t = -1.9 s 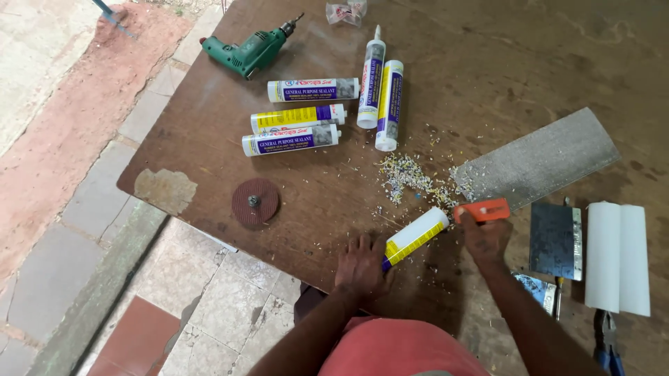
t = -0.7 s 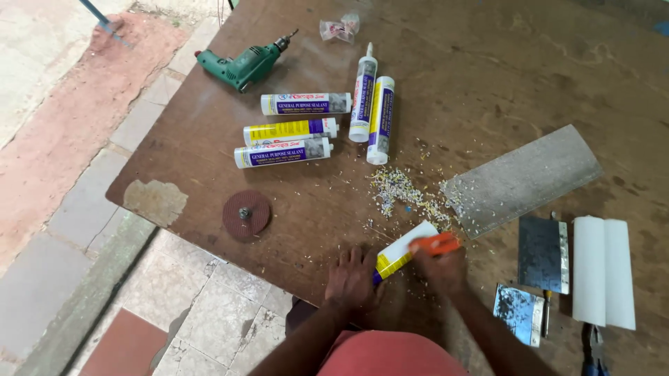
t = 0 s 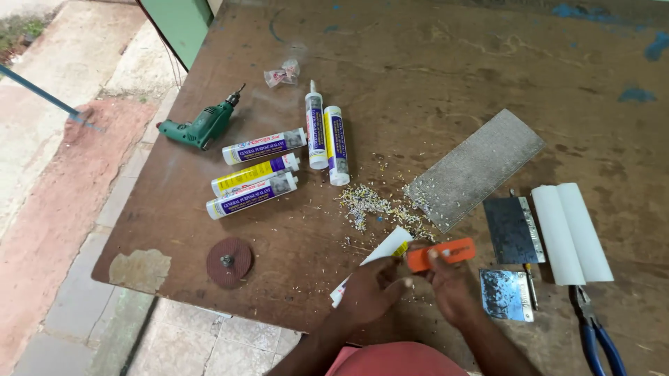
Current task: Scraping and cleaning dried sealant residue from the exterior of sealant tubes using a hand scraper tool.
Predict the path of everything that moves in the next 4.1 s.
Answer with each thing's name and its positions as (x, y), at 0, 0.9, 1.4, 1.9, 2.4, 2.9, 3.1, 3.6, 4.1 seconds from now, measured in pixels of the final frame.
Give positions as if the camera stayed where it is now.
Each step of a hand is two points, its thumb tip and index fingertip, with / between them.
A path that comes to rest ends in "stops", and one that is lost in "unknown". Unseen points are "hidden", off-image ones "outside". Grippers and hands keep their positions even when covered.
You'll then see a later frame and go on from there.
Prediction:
partly scraped sealant tube: (376, 261) (389, 252) (384, 256) stops
orange hand scraper: (440, 254) (476, 265) (456, 263) (396, 254) (393, 249) (398, 246) (439, 211) (437, 220) (439, 221)
left hand: (402, 280)/(390, 260) (378, 280)/(366, 254) (361, 293)/(348, 265) (366, 288)/(355, 259) stops
right hand: (432, 250)/(422, 248) (463, 267)/(458, 262) (438, 267)/(437, 265) (383, 259)/(382, 251) (385, 252)/(386, 245) (389, 248)/(390, 241) (417, 221)/(417, 216) (418, 224)/(419, 220) (417, 228)/(419, 224)

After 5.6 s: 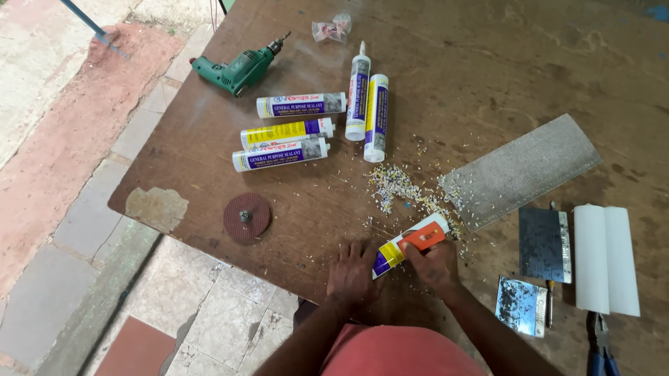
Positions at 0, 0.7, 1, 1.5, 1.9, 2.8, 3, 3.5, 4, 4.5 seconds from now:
orange hand scraper: (422, 238) (446, 223) (443, 228) (474, 213) (443, 231) (464, 221) (480, 216) (444, 230) (418, 241) (424, 245)
right hand: (410, 243)/(411, 238) (426, 230)/(426, 226) (423, 233)/(426, 230) (449, 220)/(450, 218) (428, 236)/(426, 232) (443, 226)/(444, 224) (460, 222)/(460, 219) (429, 235)/(430, 229) (404, 245)/(408, 240) (410, 247)/(413, 241)

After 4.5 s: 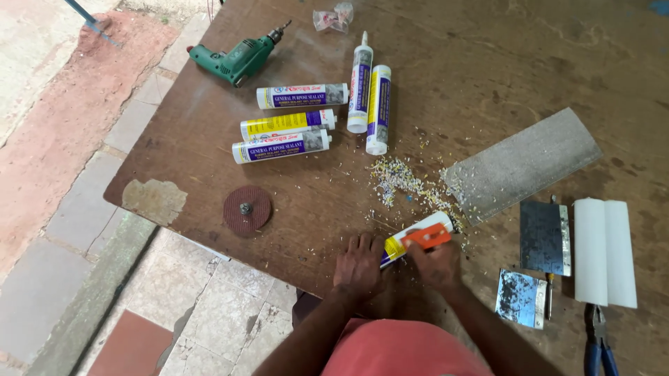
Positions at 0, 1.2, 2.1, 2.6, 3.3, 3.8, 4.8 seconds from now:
orange hand scraper: (426, 237) (440, 232) (450, 234) (483, 220) (437, 239) (438, 238) (466, 227)
right hand: (413, 239)/(416, 233) (423, 237)/(424, 230) (433, 232)/(434, 228) (461, 221)/(463, 217) (420, 239)/(422, 233) (424, 238)/(425, 232) (441, 232)/(441, 227)

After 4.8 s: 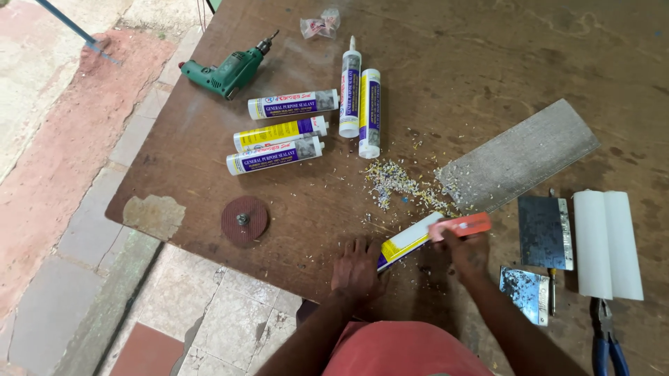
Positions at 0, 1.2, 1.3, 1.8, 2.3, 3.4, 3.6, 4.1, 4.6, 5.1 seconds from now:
orange hand scraper: (461, 227) (442, 239) (466, 229) (428, 244) (434, 241) (415, 254) (478, 216) (473, 222) (463, 220) (453, 241)
right hand: (437, 233)/(436, 227) (429, 239)/(431, 234) (438, 234)/(441, 229) (421, 243)/(423, 238) (419, 240)/(420, 237) (402, 252)/(402, 246) (455, 219)/(458, 219) (452, 224)/(457, 223) (445, 225)/(447, 226) (438, 242)/(439, 240)

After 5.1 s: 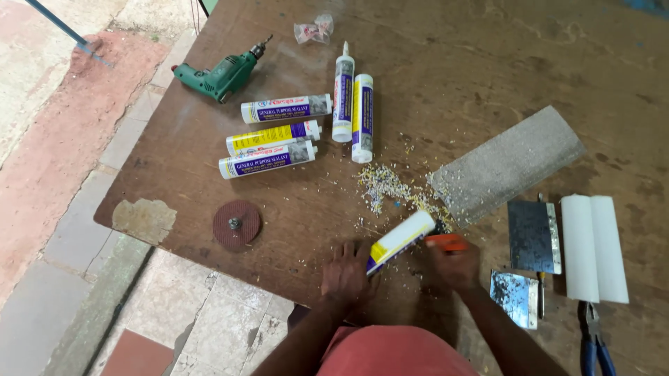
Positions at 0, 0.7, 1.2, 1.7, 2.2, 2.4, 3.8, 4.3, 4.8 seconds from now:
orange hand scraper: (447, 242) (482, 223) (478, 226) (462, 226) (477, 221) (409, 257) (410, 246) (399, 253) (533, 234)
right hand: (432, 244)/(433, 241) (455, 221)/(460, 224) (455, 226)/(456, 226) (441, 225)/(443, 224) (454, 223)/(459, 227) (399, 256)/(403, 252) (408, 245)/(407, 239) (395, 247)/(395, 243) (510, 231)/(514, 228)

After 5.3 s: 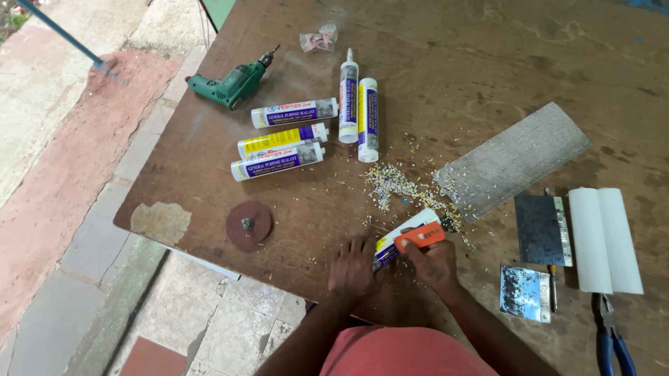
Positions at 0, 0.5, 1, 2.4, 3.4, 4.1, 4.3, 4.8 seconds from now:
orange hand scraper: (420, 237) (474, 208) (459, 205) (466, 203) (485, 208) (417, 238) (446, 220) (461, 210)
right hand: (406, 243)/(406, 237) (448, 211)/(449, 210) (435, 213)/(437, 213) (445, 209)/(450, 209) (463, 211)/(463, 208) (409, 237)/(408, 235) (427, 227)/(429, 225) (445, 218)/(449, 226)

